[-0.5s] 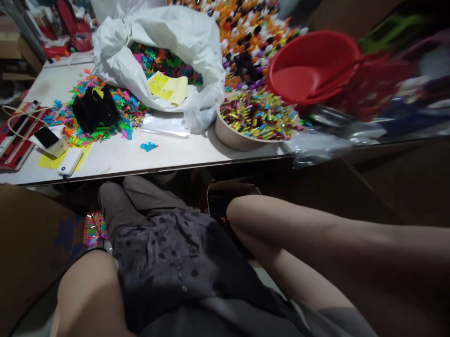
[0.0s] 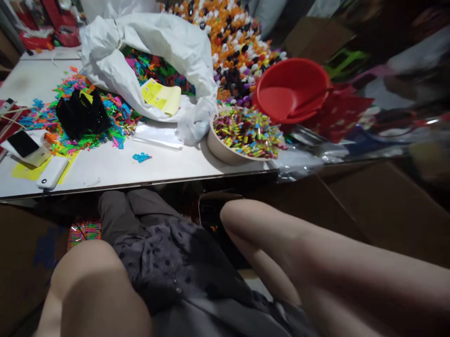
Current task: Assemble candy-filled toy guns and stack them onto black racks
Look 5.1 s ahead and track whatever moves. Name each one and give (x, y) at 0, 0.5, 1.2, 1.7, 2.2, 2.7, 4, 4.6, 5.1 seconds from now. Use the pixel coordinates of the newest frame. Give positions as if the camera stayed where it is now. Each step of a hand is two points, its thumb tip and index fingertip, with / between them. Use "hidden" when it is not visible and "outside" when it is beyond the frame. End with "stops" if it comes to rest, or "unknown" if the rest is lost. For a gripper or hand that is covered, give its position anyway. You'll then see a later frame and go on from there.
yellow label sheet: (161, 96) (161, 96) (161, 96) (161, 96) (161, 96) (167, 98) (184, 106) stops

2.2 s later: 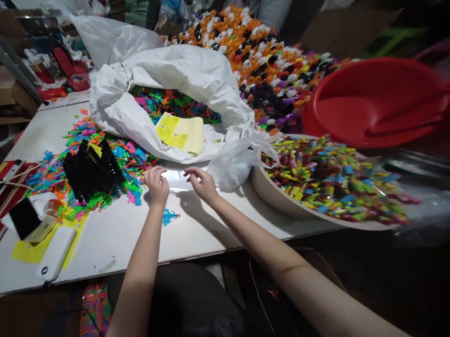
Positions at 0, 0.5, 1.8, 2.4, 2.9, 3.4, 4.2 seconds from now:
yellow label sheet: (180, 132) (185, 133) (205, 135) stops
handful of green, pink and blue toy guns: hidden hidden hidden hidden (169, 140) (182, 202) (177, 206)
left hand: (159, 179)/(165, 173) (173, 171)/(178, 168) (172, 172)/(177, 169) (173, 172)/(179, 170) (169, 170)/(174, 170) (144, 213)/(148, 207) (134, 235)/(133, 228)
right hand: (190, 176)/(183, 174) (157, 131)/(155, 127) (145, 117)/(147, 112) unknown

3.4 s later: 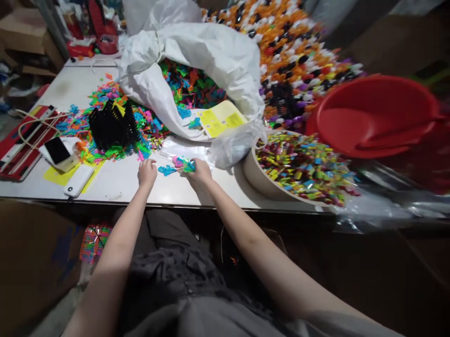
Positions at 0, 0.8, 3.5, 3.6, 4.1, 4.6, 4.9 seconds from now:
left hand: (151, 165)/(155, 162) (139, 181)/(139, 176) unknown
right hand: (186, 172)/(189, 162) (182, 176)/(183, 168) (182, 175)/(184, 168) (182, 175)/(183, 169) (181, 174)/(182, 167) (182, 176)/(180, 166) (164, 179)/(159, 176)

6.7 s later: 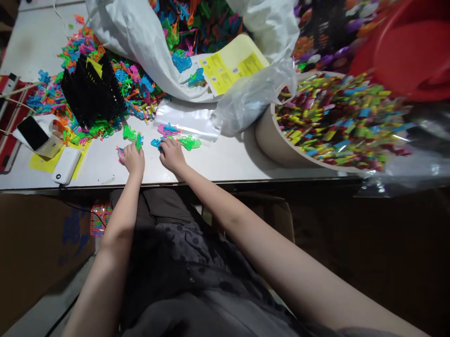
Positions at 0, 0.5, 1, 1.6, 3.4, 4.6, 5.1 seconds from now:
blue toy gun: (157, 143) (155, 142) (153, 142) (154, 140) (157, 136) (159, 139) (160, 135)
pink and blue toy guns: (122, 152) (115, 155) (114, 159) (118, 155) stops
left hand: (140, 149)/(136, 141) (133, 153)/(125, 144) (133, 150)/(130, 143) (154, 118)/(147, 104) unknown
right hand: (163, 153)/(158, 147) (161, 153)/(157, 147) (160, 152)/(155, 146) (159, 150)/(156, 143) (160, 141)/(159, 136) (157, 148)/(160, 130) (157, 147)/(152, 137)

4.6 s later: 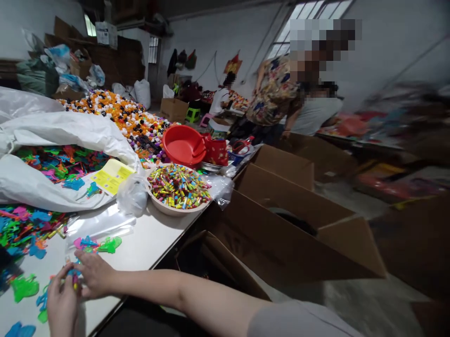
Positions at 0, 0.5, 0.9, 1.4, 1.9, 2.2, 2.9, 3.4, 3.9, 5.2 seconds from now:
blue toy gun: (76, 271) (79, 261) (80, 289) stops
pink and blue toy guns: (20, 330) (20, 330) (20, 330) (20, 330) (20, 330) (20, 330) outside outside outside outside
bunch of colorful candy tubes: (75, 280) (79, 282) (73, 301) outside outside outside outside outside outside outside
left hand: (74, 271)/(72, 263) (81, 272)/(76, 268) (73, 299)/(71, 288) outside outside outside outside outside outside outside
right hand: (75, 286)/(73, 262) (76, 284)/(67, 273) (71, 303)/(64, 294) outside outside outside outside outside outside outside

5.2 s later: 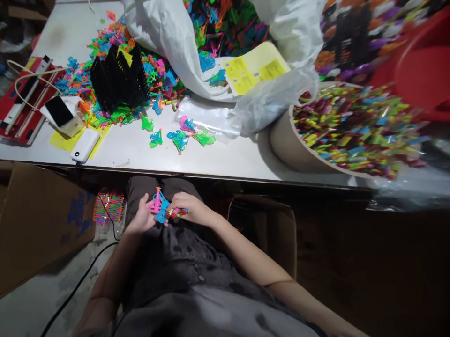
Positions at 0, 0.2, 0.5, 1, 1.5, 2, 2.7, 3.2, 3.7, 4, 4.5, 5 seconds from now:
pink and blue toy guns: (160, 207) (160, 202) (158, 194) (167, 195) (164, 194) (154, 199) (157, 194) (160, 193) (159, 193) (155, 197) stops
bunch of colorful candy tubes: (177, 213) (182, 201) (185, 194) (188, 199) (188, 196) (177, 200) (182, 195) (183, 194) (182, 198) (181, 203) (181, 204) (180, 207)
left hand: (152, 192)/(166, 203) (163, 205)/(163, 199) (163, 197)/(160, 195) (171, 197)/(166, 194) (169, 197)/(165, 194) (163, 199)/(158, 198) (160, 196)/(157, 196) (158, 196)/(158, 196) (158, 196)/(156, 193) (155, 199)/(154, 195) (153, 201)/(151, 200) (154, 199)/(154, 202)
right hand: (171, 214)/(168, 214) (173, 206)/(172, 198) (174, 199)/(181, 195) (180, 199)/(186, 197) (179, 200)/(186, 201) (167, 206)/(177, 205) (173, 198)/(179, 199) (175, 197)/(178, 198) (174, 202)/(176, 202) (174, 207)/(170, 201) stops

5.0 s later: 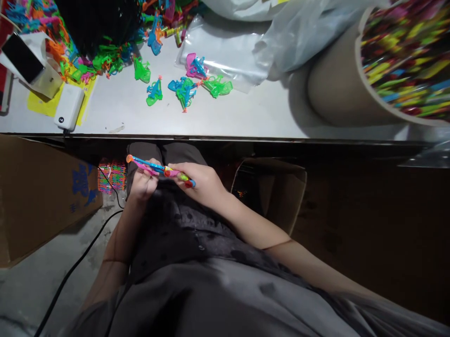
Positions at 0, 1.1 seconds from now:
pink and blue toy guns: (146, 167) (160, 171)
left hand: (149, 169)/(151, 172) (164, 164)/(161, 166)
right hand: (174, 179)/(165, 171) (176, 176)/(176, 173)

